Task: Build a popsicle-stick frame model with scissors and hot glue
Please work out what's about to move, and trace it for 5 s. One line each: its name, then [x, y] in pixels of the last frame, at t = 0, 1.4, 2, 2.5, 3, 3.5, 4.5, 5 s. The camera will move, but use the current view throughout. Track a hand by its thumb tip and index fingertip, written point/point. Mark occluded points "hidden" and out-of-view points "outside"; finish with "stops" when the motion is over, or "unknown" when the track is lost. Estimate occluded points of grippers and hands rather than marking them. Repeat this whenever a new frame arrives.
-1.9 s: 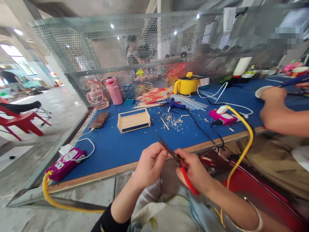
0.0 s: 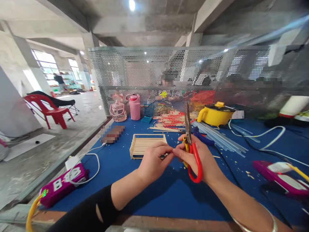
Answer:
red and yellow handled scissors: [190, 146] [175, 160] [176, 163] [178, 162] [223, 184] [213, 181] stops
short wooden stick piece: [172, 151] [161, 146] [161, 148] [163, 147] [157, 148] [161, 153] [156, 133] [156, 132]
left hand: [174, 153]/[176, 153] [161, 145]/[164, 145] [160, 148]/[165, 147] [163, 150]/[167, 148] [162, 146]/[164, 148] [168, 152]/[169, 155] [153, 139]/[160, 123] [155, 138]/[162, 127]
right hand: [172, 149]/[178, 140] [164, 171]/[167, 147] [163, 173]/[167, 147] [166, 169]/[169, 155] [215, 186]/[213, 167] [198, 161]/[197, 155] [158, 136]/[158, 138] [157, 136]/[157, 139]

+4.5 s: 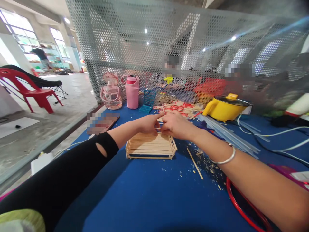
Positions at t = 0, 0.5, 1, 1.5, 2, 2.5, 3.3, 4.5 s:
long thin wooden stick: [195, 162] [195, 162] [195, 162] [195, 162] [195, 162] [195, 162] [195, 162] [192, 150]
short wooden stick piece: [159, 126] [159, 125] [162, 128] [160, 128] [160, 128] [159, 128] [158, 131] [159, 134]
left hand: [155, 134]/[165, 114] [158, 132]/[168, 119] [159, 132]/[164, 122] [161, 133]/[163, 119] [160, 132]/[164, 121] [158, 133]/[164, 118] [159, 132]/[163, 118] [159, 135]/[164, 121]
right hand: [162, 131]/[162, 133] [161, 131]/[160, 133] [166, 132]/[164, 133] [160, 132]/[161, 133] [160, 131]/[160, 133] [159, 131]/[162, 133] [210, 138]/[210, 138] [192, 150]/[195, 154]

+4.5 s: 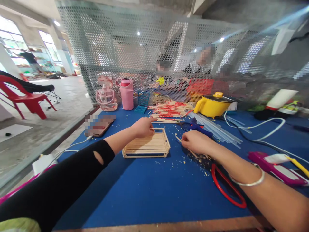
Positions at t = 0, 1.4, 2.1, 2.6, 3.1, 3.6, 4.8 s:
blue hot glue gun: [196, 128] [196, 128] [196, 128] [196, 128] [196, 128] [195, 126] [176, 128]
long thin wooden stick: [182, 143] [167, 130] [167, 129] [167, 129] [174, 139] [178, 142] [178, 142]
left hand: [152, 132]/[157, 120] [152, 131]/[157, 119] [153, 132]/[157, 123] [153, 132]/[157, 123] [152, 131]/[158, 124] [159, 132]/[155, 133] [152, 133]/[149, 134]
right hand: [182, 144]/[185, 147] [164, 133]/[162, 131] [165, 133]/[162, 132] [161, 130]/[161, 133] [174, 138]/[171, 135] [196, 131]/[200, 126] [174, 133]/[173, 132]

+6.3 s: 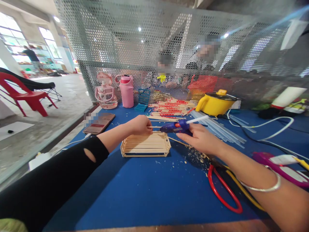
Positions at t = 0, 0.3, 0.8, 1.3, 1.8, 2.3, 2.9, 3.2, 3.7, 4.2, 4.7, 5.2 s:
blue hot glue gun: [180, 127] [204, 116] [195, 121] [201, 128] stops
left hand: [152, 132]/[150, 133] [152, 132]/[150, 133] [154, 132]/[152, 131] [154, 133]/[149, 133] [154, 133]/[148, 132] [154, 132]/[147, 131] [152, 135]/[154, 124] stops
right hand: [178, 133]/[176, 132] [210, 124]/[205, 112] [195, 124]/[192, 114] [161, 128]/[153, 118] [153, 130]/[148, 120] [154, 131]/[147, 121] [157, 129]/[151, 119] [157, 130]/[152, 116] [158, 130]/[153, 118] [158, 130]/[154, 120] stops

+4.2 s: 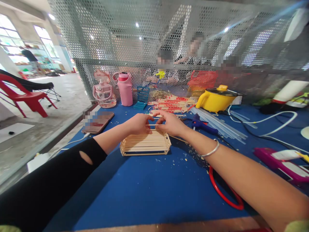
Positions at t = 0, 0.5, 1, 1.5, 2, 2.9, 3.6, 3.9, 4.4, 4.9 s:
left hand: [152, 132]/[154, 120] [152, 133]/[154, 121] [152, 133]/[155, 121] [146, 121]/[149, 112] [138, 136]/[136, 127] [152, 134]/[158, 119] [155, 130]/[161, 120] [156, 130]/[161, 120] [158, 133]/[162, 115] [120, 120]/[119, 117]
right hand: [157, 128]/[153, 118] [157, 128]/[153, 119] [157, 128]/[154, 120] [178, 125]/[177, 119] [227, 191]/[219, 181] [167, 123]/[162, 119] [163, 125]/[160, 123] [162, 125]/[160, 124] [163, 123]/[160, 124] [163, 128]/[159, 127]

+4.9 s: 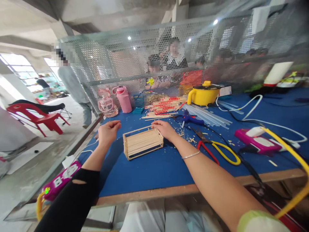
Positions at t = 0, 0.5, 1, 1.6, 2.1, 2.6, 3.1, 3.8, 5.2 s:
left hand: [121, 124]/[120, 122] [106, 121]/[110, 124] [179, 200]/[180, 169] [181, 178]/[155, 142] [153, 183]/[158, 165] [156, 180]/[144, 154] [132, 132]/[133, 114] [125, 125]/[128, 136] [122, 131]/[121, 134]
right hand: [154, 126]/[152, 126] [155, 126]/[154, 128] [169, 153]/[162, 136] [213, 175]/[193, 155] [168, 173]/[166, 155] [158, 184]/[151, 186] [188, 163]/[177, 152] [162, 132]/[155, 126] [160, 137]/[158, 130]

